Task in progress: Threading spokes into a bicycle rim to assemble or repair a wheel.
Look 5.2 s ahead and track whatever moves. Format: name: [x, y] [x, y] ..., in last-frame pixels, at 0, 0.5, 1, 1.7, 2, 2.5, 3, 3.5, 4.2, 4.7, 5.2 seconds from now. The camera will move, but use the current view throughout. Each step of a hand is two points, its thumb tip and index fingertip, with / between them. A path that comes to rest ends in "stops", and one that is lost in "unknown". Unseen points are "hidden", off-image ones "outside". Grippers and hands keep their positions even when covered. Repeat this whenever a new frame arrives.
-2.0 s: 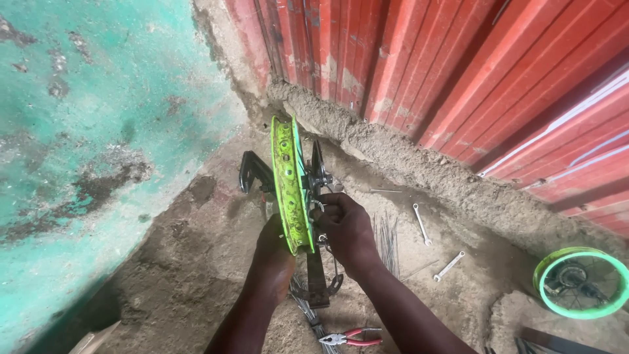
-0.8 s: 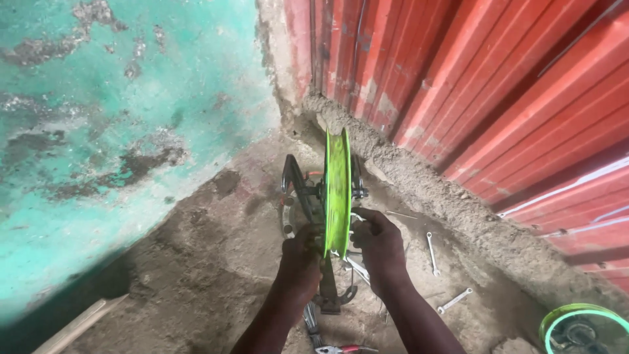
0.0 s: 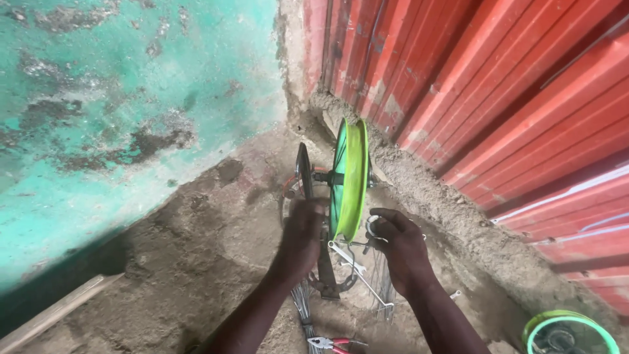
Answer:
left hand: [316, 206]/[330, 204] [330, 231]/[340, 211] [334, 222]/[331, 211] [308, 209]/[316, 211] [312, 204]/[318, 201] [324, 208]/[331, 205] [321, 209]/[331, 210] [317, 206]/[323, 206] [328, 209]/[329, 206] [321, 207]/[326, 209] [323, 207]/[325, 208]
right hand: [375, 222]/[369, 214] [340, 232]/[330, 229] [339, 225]/[340, 241] [389, 201]/[364, 223] [366, 221]/[352, 222] [340, 211]/[331, 227] [342, 217]/[337, 231] [342, 215]/[335, 218] [345, 230]/[339, 233] [340, 218]/[330, 229] [352, 213]/[346, 220]

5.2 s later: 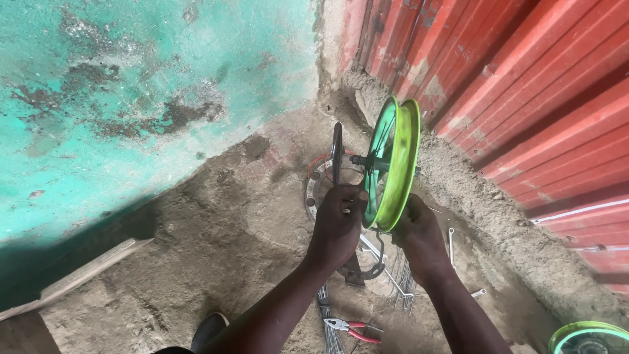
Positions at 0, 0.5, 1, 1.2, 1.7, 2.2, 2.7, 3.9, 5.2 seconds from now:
left hand: [360, 191]/[360, 193] [372, 200]/[370, 196] [370, 196]/[369, 188] [369, 205]/[363, 195] [370, 207]/[377, 197] [369, 202]/[369, 209] [367, 206]/[371, 218] [368, 216]/[368, 212] [371, 204]/[374, 189]
right hand: [393, 201]/[385, 208] [376, 211]/[372, 207] [404, 206]/[397, 205] [397, 201]/[393, 192] [388, 204]/[383, 187] [384, 206]/[384, 198] [385, 211]/[387, 204] [385, 211]/[382, 200] [391, 218]/[383, 196]

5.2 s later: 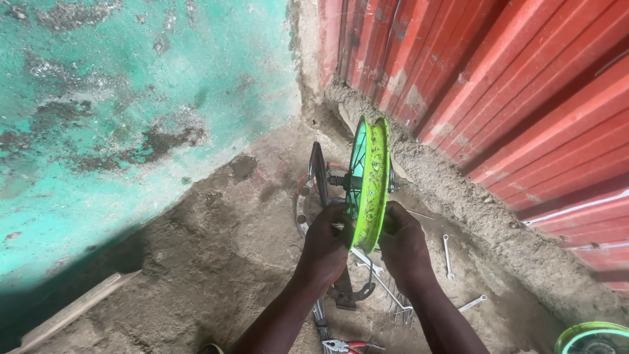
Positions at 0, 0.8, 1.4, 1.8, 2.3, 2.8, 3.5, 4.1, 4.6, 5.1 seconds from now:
round silver spoke key: hidden hidden hidden hidden hidden hidden hidden [428, 196] [398, 234] hidden
left hand: [353, 222]/[356, 206] [352, 220]/[355, 212] [356, 231]/[356, 218] [351, 236]/[356, 225] [360, 239]/[349, 204] [362, 233]/[364, 221] [360, 234]/[364, 222] [350, 216]/[354, 197] [318, 191]/[338, 205] [346, 231]/[351, 207]
right hand: [373, 236]/[364, 213] [367, 225]/[365, 214] [370, 223]/[365, 214] [379, 226]/[364, 223] [379, 222]/[371, 213] [379, 221]/[369, 210] [371, 225]/[358, 209] [429, 196]/[435, 188] [403, 212]/[396, 220] [364, 233]/[361, 227]

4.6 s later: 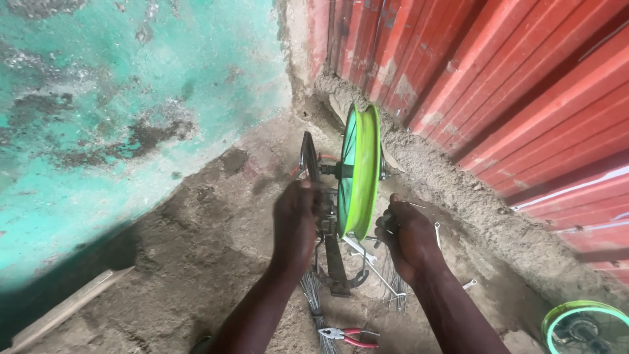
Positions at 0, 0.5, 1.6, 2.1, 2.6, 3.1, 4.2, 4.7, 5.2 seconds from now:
left hand: [309, 181]/[329, 195] [337, 220]/[342, 196] [325, 191]/[332, 205] [342, 210]/[348, 200] [322, 179]/[346, 192] [321, 200]/[335, 221] [315, 207]/[314, 234] [336, 216]/[344, 216] [332, 215]/[339, 226]
right hand: [394, 200]/[386, 208] [355, 222]/[353, 216] [385, 213]/[380, 208] [374, 214]/[364, 212] [381, 206]/[377, 225] [378, 215]/[381, 235] [376, 223]/[367, 229] [367, 231]/[377, 255] [362, 222]/[362, 238]

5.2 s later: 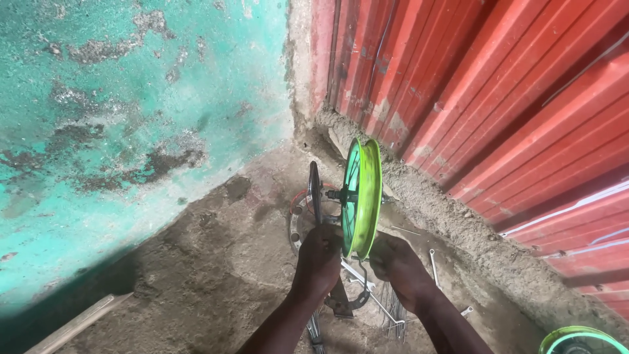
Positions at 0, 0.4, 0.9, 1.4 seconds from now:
left hand: [339, 235]/[346, 245] [339, 234]/[348, 236] [331, 225]/[350, 239] [352, 226]/[356, 239]
right hand: [366, 241]/[367, 256] [357, 247]/[345, 243] [373, 236]/[385, 252] [356, 240]/[351, 230]

